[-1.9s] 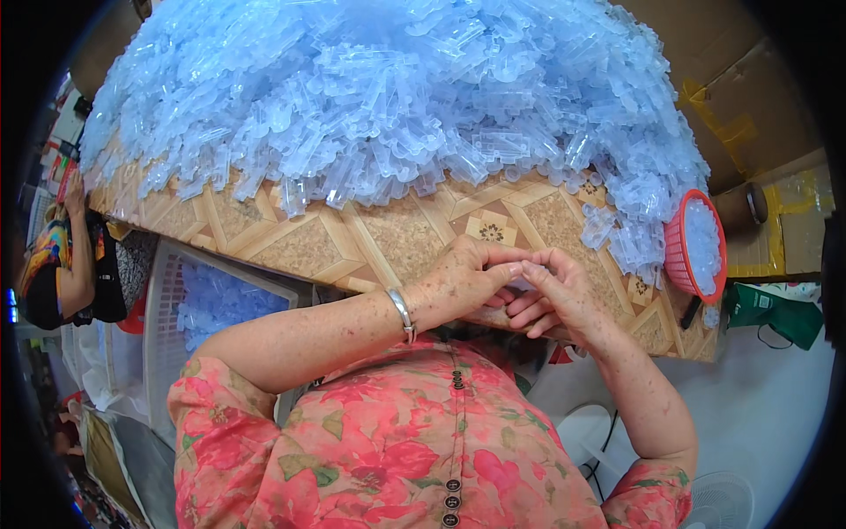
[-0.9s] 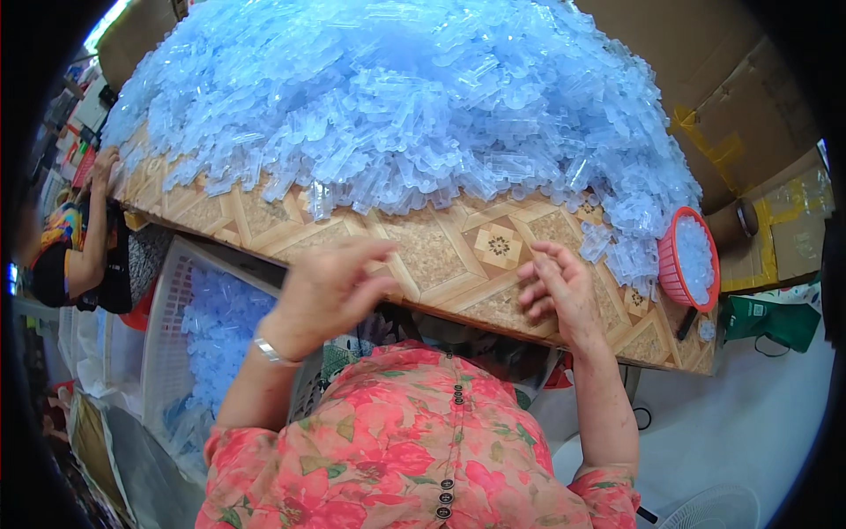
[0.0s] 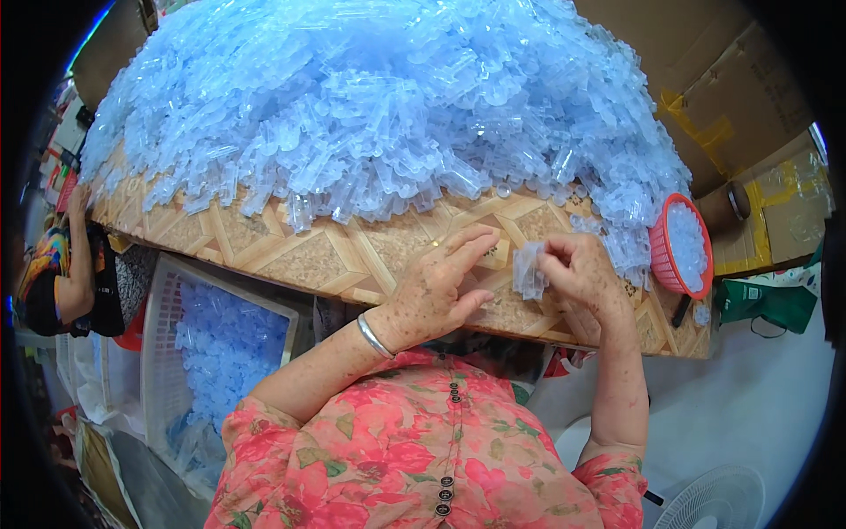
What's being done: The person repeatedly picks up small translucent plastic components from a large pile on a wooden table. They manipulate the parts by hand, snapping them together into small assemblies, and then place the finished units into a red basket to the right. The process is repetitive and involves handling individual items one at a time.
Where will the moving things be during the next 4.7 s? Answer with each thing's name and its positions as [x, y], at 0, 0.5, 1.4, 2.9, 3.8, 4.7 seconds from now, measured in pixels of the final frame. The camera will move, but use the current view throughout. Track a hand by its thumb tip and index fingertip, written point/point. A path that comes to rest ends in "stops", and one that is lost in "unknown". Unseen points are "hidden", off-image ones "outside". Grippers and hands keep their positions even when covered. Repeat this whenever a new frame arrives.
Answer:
translucent blue plastic half shell: [529, 270] [512, 287] [495, 262] [514, 273] [505, 281] [517, 294]
translucent blue plastic half shell: [587, 227] [586, 237] [566, 289] [526, 275] [563, 275] [549, 274]
left hand: [480, 288]/[497, 235] [490, 306]/[517, 249] [494, 280]/[490, 244] [498, 263]/[520, 245] [508, 307]/[520, 258] [514, 311]/[515, 277]
right hand: [542, 256]/[546, 262] [584, 256]/[594, 243] [582, 272]/[583, 263] [499, 303]/[541, 244] [578, 285]/[568, 260] [556, 289]/[553, 257]

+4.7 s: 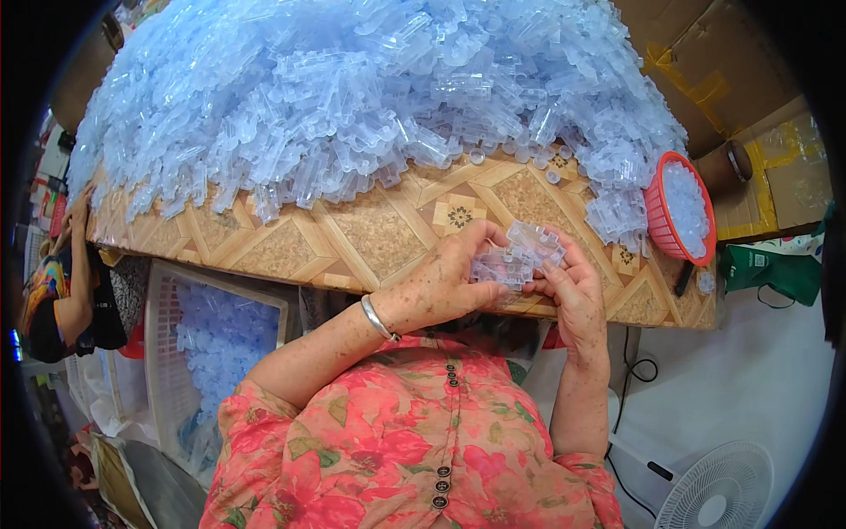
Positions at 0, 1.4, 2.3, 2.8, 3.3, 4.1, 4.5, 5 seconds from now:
translucent blue plastic half shell: [500, 267] [537, 256] [542, 259] [547, 260] [507, 237] [518, 251] [520, 260] [524, 251]
translucent blue plastic half shell: [534, 243] [558, 232] [564, 237] stops
translucent blue plastic half shell: hidden [613, 227] [616, 231] [603, 276] [586, 280] [533, 254] [525, 261] [525, 252]
left hand: [498, 286]/[497, 248] [484, 290]/[497, 243] [488, 287]/[500, 249] [530, 277]/[544, 229] [492, 249]/[492, 227] [499, 243]/[517, 234] [505, 250]/[528, 232] [520, 274]/[525, 219]
right hand: [543, 259]/[539, 225] [531, 269]/[548, 238] [620, 246]/[632, 233] [598, 302]/[605, 280] [563, 298]/[604, 259] [493, 288]/[556, 224] [486, 292]/[546, 231] [491, 284]/[545, 229]

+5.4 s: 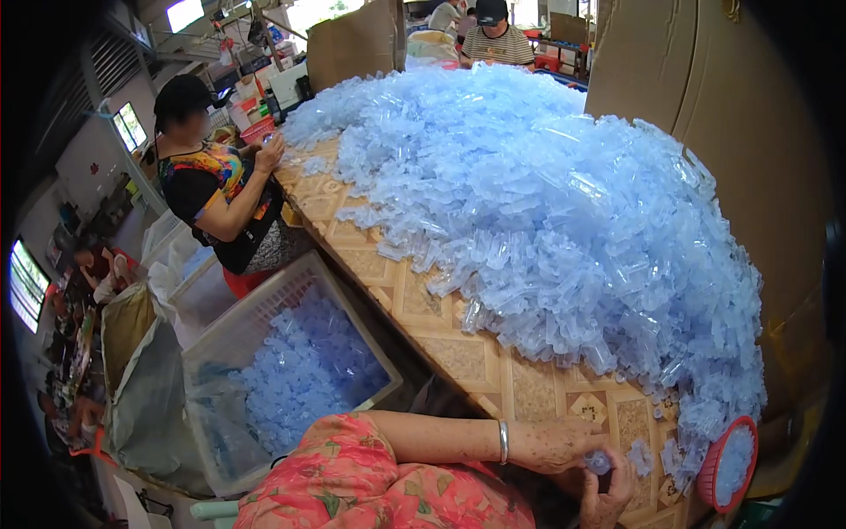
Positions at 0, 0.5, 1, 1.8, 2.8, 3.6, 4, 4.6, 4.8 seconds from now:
translucent blue plastic half shell: [598, 463] [590, 457] [593, 454] [585, 451] [595, 450] stops
small round translucent cap: [658, 412] [658, 412] [658, 412] [658, 412] [658, 412] [636, 420] [627, 412] [619, 413] [615, 419]
left hand: [576, 469]/[599, 448] [574, 459]/[591, 439] [576, 457]/[592, 437] [568, 458]/[581, 434] [576, 460]/[600, 430] stops
right hand: [593, 464]/[611, 448] [581, 468]/[600, 451] [584, 518]/[595, 515] [572, 506]/[572, 507] outside [635, 421]/[641, 414] [629, 427]/[641, 412] [617, 417]/[623, 405] [611, 423]/[614, 416]

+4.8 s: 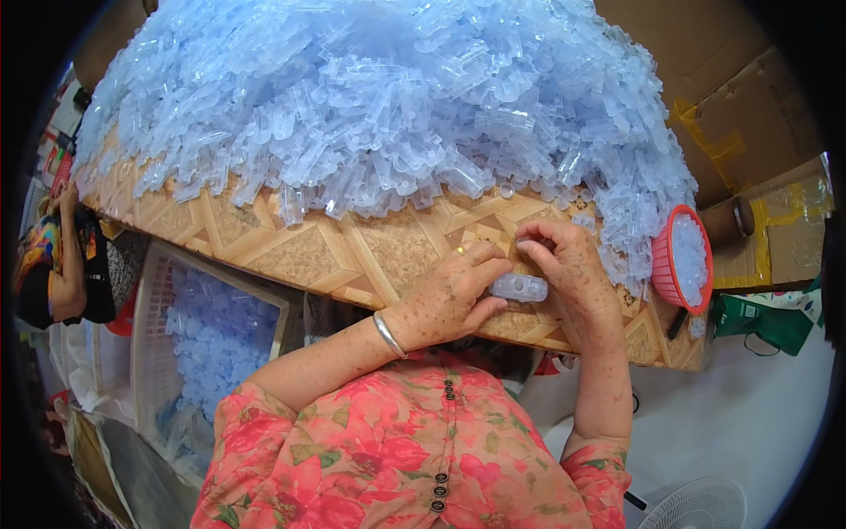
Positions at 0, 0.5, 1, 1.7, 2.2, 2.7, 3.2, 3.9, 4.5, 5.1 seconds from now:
translucent blue plastic half shell: [520, 287] [519, 287] [514, 287] [514, 285] [513, 296] [504, 295] hidden hidden hidden hidden
translucent blue plastic half shell: [520, 287] [519, 287] [514, 287] [514, 285] [513, 296] [504, 295] hidden hidden hidden hidden
small round translucent cap: [525, 242] [543, 261] [517, 285] hidden hidden hidden hidden hidden hidden hidden
translucent blue plastic half shell: hidden [582, 234] [582, 234] [582, 234] [582, 234] [582, 234] [582, 234] [552, 237] [512, 274] [512, 270]
left hand: [499, 306]/[513, 269] [500, 302]/[510, 268] [499, 301]/[508, 273] [515, 286]/[521, 257] [512, 288]/[529, 279] [490, 295]/[516, 271] [140, 305]/[131, 290] [486, 294]/[500, 264] [485, 296]/[498, 242] [492, 285]/[495, 250]
right hand: [522, 248]/[522, 238] [543, 271]/[547, 251] [514, 296]/[522, 275] [530, 284]/[529, 283] [515, 284]/[516, 289] [519, 281]/[519, 272] [508, 299]/[508, 281] [551, 260]/[562, 250] [569, 303]/[593, 272] [550, 297]/[577, 281]

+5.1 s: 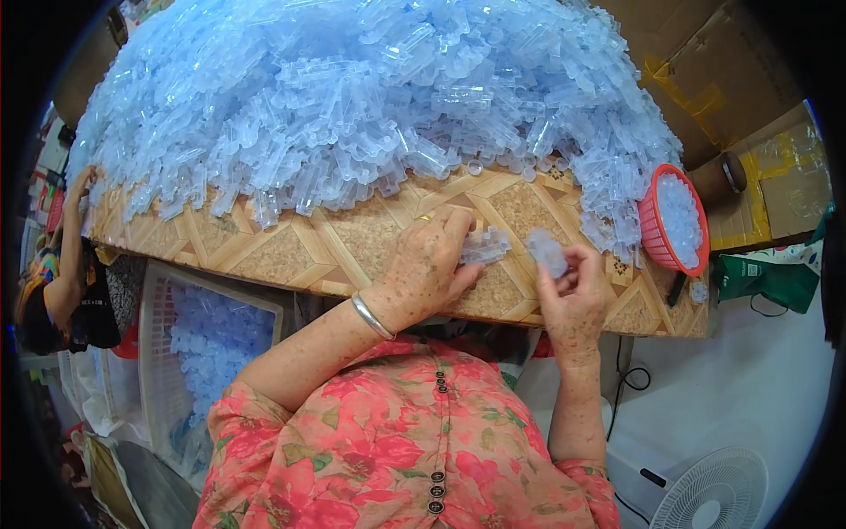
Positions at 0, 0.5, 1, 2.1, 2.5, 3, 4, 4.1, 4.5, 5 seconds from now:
translucent blue plastic half shell: [547, 253] [504, 250] [506, 250] [521, 266] [553, 260] [550, 245] stops
translucent blue plastic half shell: [484, 246] [485, 248] [500, 250] [493, 256] [493, 253] [495, 264] [517, 271] [515, 271] [512, 265] [492, 258]
translucent blue plastic half shell: hidden hidden hidden hidden hidden hidden [620, 229] [619, 232] [620, 245] [531, 286]
left hand: [471, 265]/[468, 229] [470, 269]/[481, 224] [495, 277]/[499, 243] [473, 246]/[499, 241] [486, 255]/[503, 247] [481, 284]/[497, 240] [492, 295]/[511, 248] [492, 295]/[508, 251] [493, 288]/[499, 247] [479, 275]/[487, 235]
right hand: [534, 273]/[560, 252] [492, 274]/[530, 231] [494, 281]/[524, 226] [507, 293]/[540, 228] [591, 258]/[560, 230] [563, 263]/[576, 237] [611, 241]/[628, 235] [612, 245]/[629, 239] [607, 256]/[626, 245] [533, 308]/[545, 276]

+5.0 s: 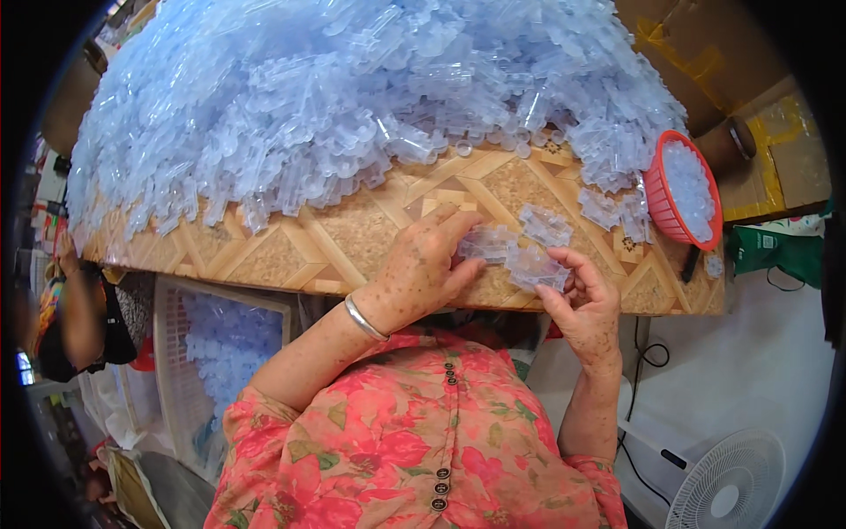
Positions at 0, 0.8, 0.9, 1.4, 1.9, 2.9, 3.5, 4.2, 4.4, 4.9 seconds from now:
translucent blue plastic half shell: [488, 243] [483, 241] [480, 238] [454, 218] [494, 227] [495, 249] [500, 250] [496, 251] stops
translucent blue plastic half shell: [535, 268] [534, 268] [549, 257] [508, 266] [511, 231] [501, 249] [506, 250] [500, 252] [504, 253] [496, 252]
left hand: [478, 261]/[482, 219] [469, 261]/[465, 228] [465, 253]/[459, 219] [443, 232]/[431, 208] [474, 239]/[484, 197] [480, 252]/[500, 211] [479, 251]/[500, 218] [479, 257]/[503, 216] stops
right hand: [539, 292]/[549, 257] [533, 292]/[548, 262] [543, 283]/[562, 254] [517, 303]/[518, 232] [486, 267]/[526, 192] [471, 290]/[513, 201] [475, 292]/[517, 199] [470, 292]/[514, 203] [471, 293]/[518, 206] [466, 291]/[511, 205]

